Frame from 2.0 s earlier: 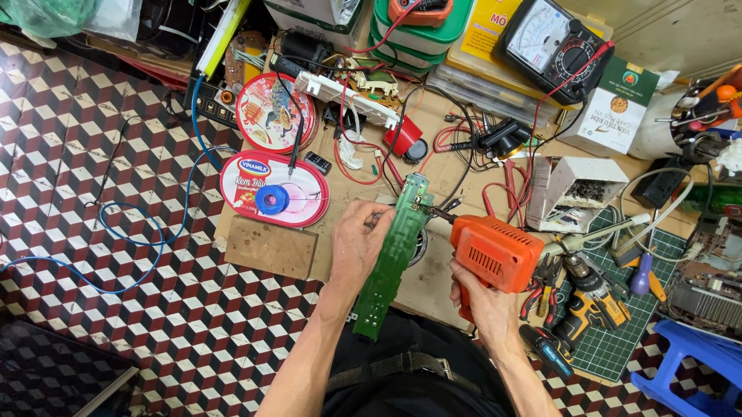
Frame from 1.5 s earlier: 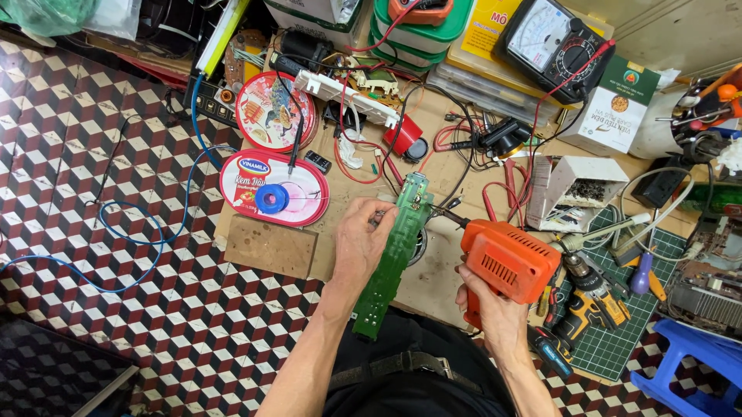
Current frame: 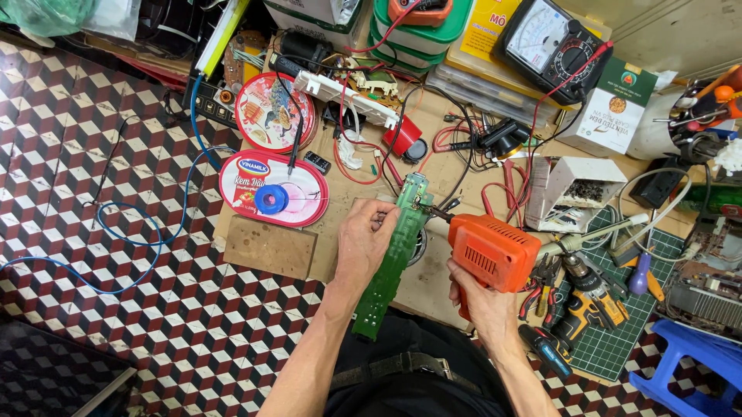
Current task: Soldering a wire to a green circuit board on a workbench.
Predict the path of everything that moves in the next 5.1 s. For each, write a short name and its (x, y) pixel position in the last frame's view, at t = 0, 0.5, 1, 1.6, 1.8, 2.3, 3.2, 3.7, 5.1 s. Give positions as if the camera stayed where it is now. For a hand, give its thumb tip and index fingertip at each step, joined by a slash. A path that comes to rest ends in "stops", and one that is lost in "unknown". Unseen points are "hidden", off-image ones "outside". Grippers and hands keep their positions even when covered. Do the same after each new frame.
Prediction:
orange soldering gun: (493, 251) (498, 255) (515, 263) (507, 261) (506, 261) (497, 260) stops
right hand: (452, 264)/(453, 267) (457, 266)/(457, 262) (473, 273)/(472, 268) (465, 271)/(463, 262) (463, 271)/(462, 265) (456, 271)/(458, 266) stops

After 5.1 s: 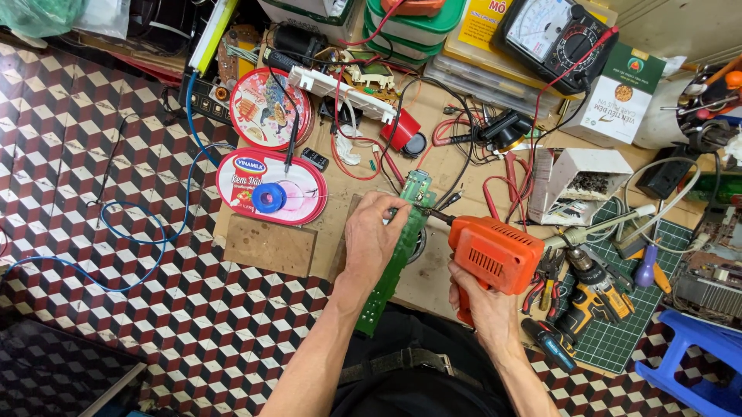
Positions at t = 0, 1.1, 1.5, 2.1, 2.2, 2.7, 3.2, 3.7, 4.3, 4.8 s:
orange soldering gun: (495, 254) (507, 259) (510, 262) (513, 264) (513, 264) (507, 258) (504, 256) stops
left hand: (407, 210)/(402, 205) (376, 208)/(377, 199) (357, 190)/(355, 188) (404, 216)/(403, 206) (405, 218)/(403, 212) stops
right hand: (454, 266)/(455, 264) (464, 270)/(462, 262) (468, 273)/(465, 266) (469, 272)/(471, 265) (470, 272)/(471, 265) (465, 266)/(465, 265) stops

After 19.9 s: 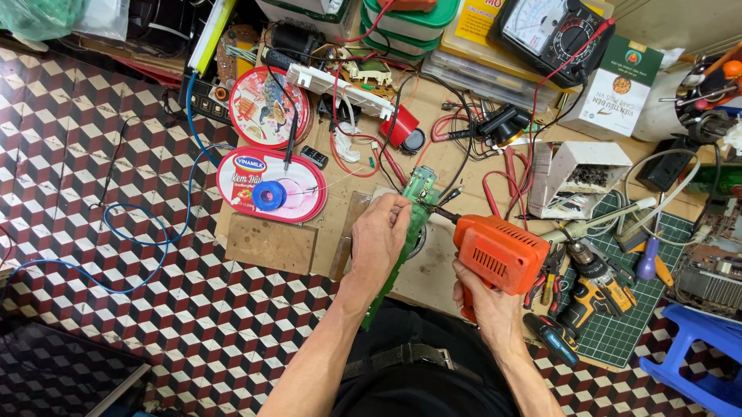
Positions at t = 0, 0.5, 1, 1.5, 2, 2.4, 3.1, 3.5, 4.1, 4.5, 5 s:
orange soldering gun: (500, 254) (498, 254) (514, 257) (530, 271) (496, 253) (495, 252) (497, 249) (495, 248) stops
left hand: (408, 208)/(404, 204) (407, 208)/(404, 205) (406, 205)/(402, 203) (392, 201)/(391, 195) (389, 209)/(387, 202) (390, 208)/(387, 202) (392, 208)/(389, 202) (393, 208)/(389, 203) (395, 208)/(391, 201) (388, 204)/(384, 195) (394, 211)/(387, 196)
right hand: (458, 265)/(460, 264) (458, 266)/(459, 264) (469, 268)/(467, 265) (484, 277)/(486, 266) (454, 261)/(453, 262) (453, 260)/(453, 259) (453, 259)/(456, 264) (453, 259)/(455, 261) (453, 256)/(453, 257) stops

